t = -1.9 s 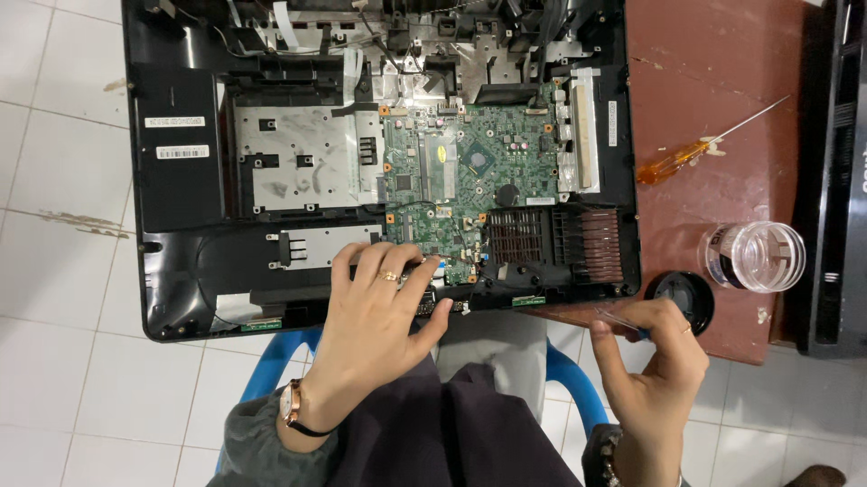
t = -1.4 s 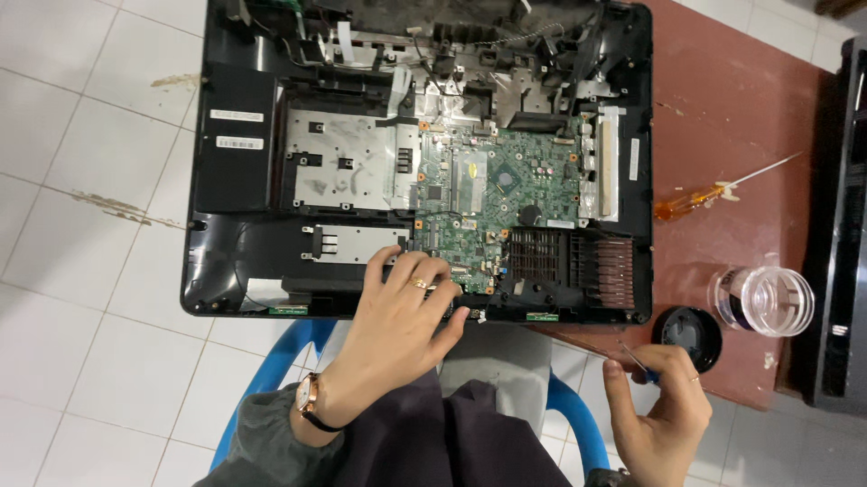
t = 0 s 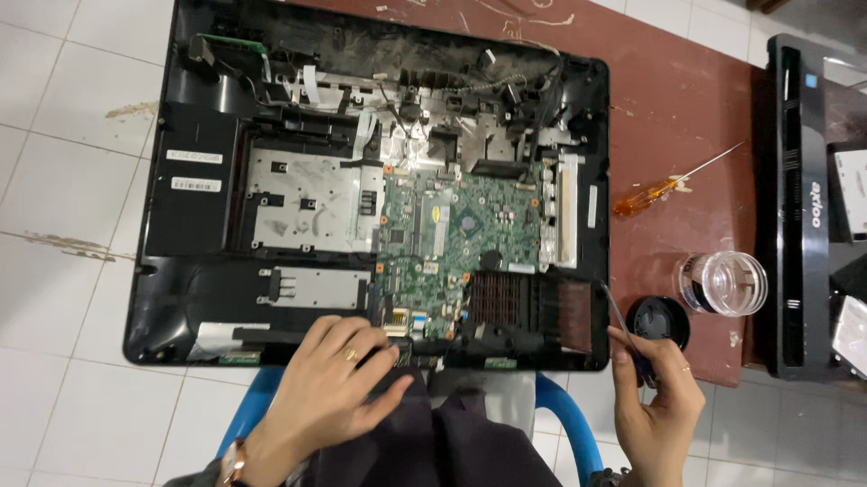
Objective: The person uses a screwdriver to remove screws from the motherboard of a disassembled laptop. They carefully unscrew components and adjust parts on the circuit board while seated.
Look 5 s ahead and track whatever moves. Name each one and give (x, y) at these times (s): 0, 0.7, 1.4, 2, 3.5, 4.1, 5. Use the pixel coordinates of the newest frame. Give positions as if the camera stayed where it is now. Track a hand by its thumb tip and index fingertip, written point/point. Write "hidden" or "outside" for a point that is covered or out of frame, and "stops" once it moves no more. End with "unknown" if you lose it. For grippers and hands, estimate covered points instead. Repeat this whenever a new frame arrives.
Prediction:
blue-handled screwdriver: (627, 338) (582, 278) (558, 286) (575, 283) (586, 253) (625, 280) (610, 366)
left hand: (411, 377)/(390, 359) (469, 288)/(457, 233) (475, 266)/(468, 211) (461, 259)/(449, 216) (450, 246)/(448, 215) (451, 248)/(444, 218) (433, 352)/(430, 334)
right hand: (623, 348)/(614, 335) (605, 304)/(600, 286) (586, 302)/(572, 286) (607, 300)/(590, 285) (609, 273)/(593, 263) (643, 304)/(642, 297) (618, 386)/(624, 387)

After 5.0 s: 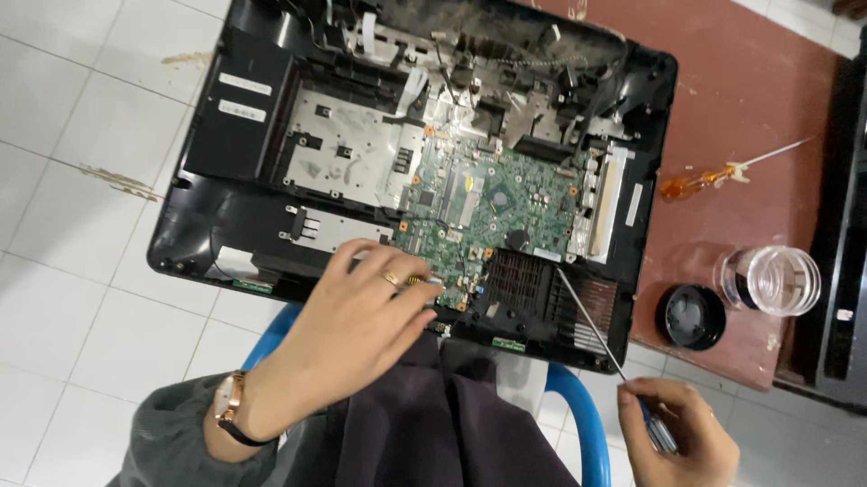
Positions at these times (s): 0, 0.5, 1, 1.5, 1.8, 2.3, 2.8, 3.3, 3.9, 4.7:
blue-handled screwdriver: (618, 368) (653, 382) (615, 358) (597, 342) (601, 342) (601, 340) (605, 342) (603, 336) (608, 341) (604, 334)
left hand: (433, 312)/(434, 294) (485, 304)/(487, 310) (494, 260)/(512, 252) (508, 230)/(506, 242) (517, 227)/(509, 248) (534, 226)/(524, 234) (529, 234)/(518, 235) (533, 228)/(512, 237) (534, 207)/(519, 232) (529, 221)/(519, 236)
right hand: (622, 391)/(629, 391) (666, 406)/(692, 412) (627, 381)/(646, 396) (611, 364)/(624, 377) (613, 361)/(626, 376) (613, 360)/(628, 375) (615, 360)/(635, 378) stops

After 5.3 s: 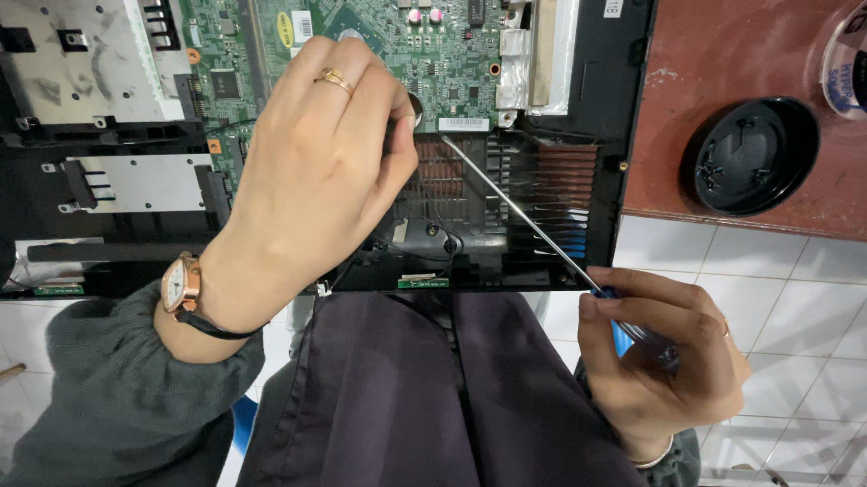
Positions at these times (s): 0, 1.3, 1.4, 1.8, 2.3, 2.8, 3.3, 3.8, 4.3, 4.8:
blue-handled screwdriver: (566, 257) (558, 252) (556, 250) (554, 246) (566, 236) (554, 255) (556, 248) (98, 267) (214, 153) (207, 145)
left hand: (398, 103)/(387, 116) (395, 108)/(383, 116) (395, 114)/(383, 114) (395, 112)/(393, 108) (402, 181)/(403, 121) (352, 180)/(328, 120) (329, 252)/(322, 223) (57, 301)/(166, 284) (105, 202)/(161, 169) (127, 151)/(174, 136)
right hand: (593, 282)/(616, 311) (587, 279)/(611, 302) (586, 277)/(609, 298) (581, 270)/(603, 297) (593, 266)/(617, 294) (576, 282)/(598, 310) (568, 284)/(587, 329) (413, 339)/(465, 371) (442, 233)/(441, 178) (431, 214)/(430, 148)

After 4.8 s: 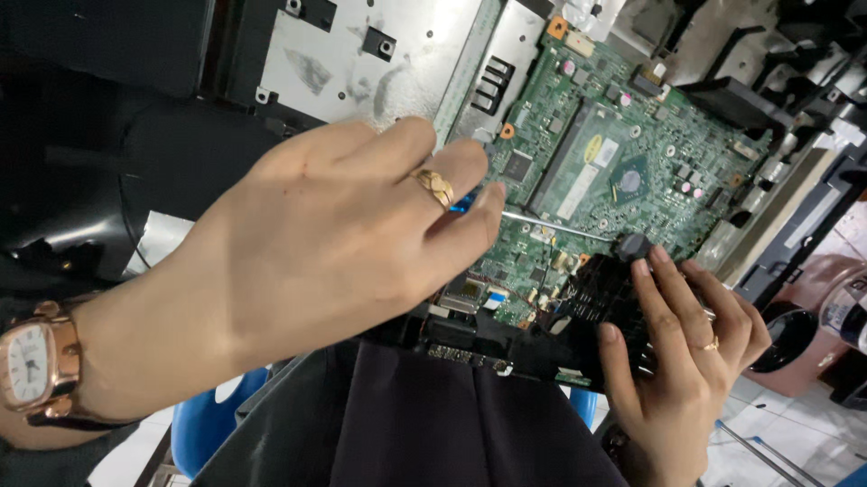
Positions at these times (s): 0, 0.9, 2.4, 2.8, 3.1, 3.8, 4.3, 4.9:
blue-handled screwdriver: (515, 216) (494, 214) outside (638, 323) (615, 302) (536, 408) (531, 375) (516, 370)
open black computer chassis with green motherboard: (488, 115) (488, 115) (488, 115) (488, 115) (530, 100) (526, 91) (527, 95) (521, 90)
left hand: (400, 173)/(468, 184) (431, 179)/(445, 194) (396, 459)/(412, 432) outside (6, 233)/outside (42, 196)/outside (62, 194)/outside (61, 187)/outside
right hand: (609, 317)/(638, 267) (607, 312)/(633, 264) (754, 386)/(730, 375) (648, 337)/(659, 277) (627, 315)/(652, 257) (518, 394)/(532, 360) (518, 372)/(525, 355) (499, 366)/(498, 351)

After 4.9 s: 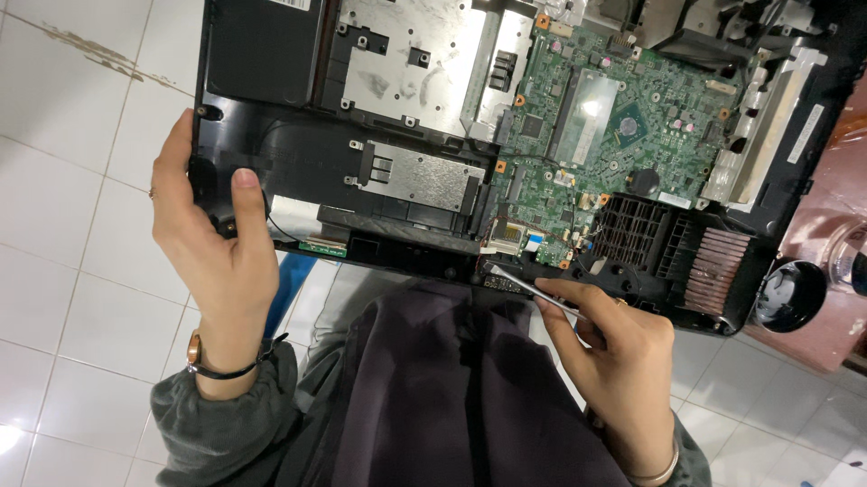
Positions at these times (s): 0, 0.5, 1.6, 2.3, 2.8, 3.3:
blue-handled screwdriver: (558, 304) (565, 275) (730, 306) (726, 303) (646, 312) (648, 311)
left hand: (238, 171)/(187, 120) (241, 172)/(191, 119) (555, 304)/(537, 305) (507, 278)/(526, 261) (494, 305)/(492, 303) (488, 307)/(490, 299)
right hand: (543, 303)/(540, 290) (547, 291)/(547, 294) (671, 301)/(667, 301) (673, 325)/(713, 303) (650, 337)/(642, 330) (649, 336)/(643, 327)

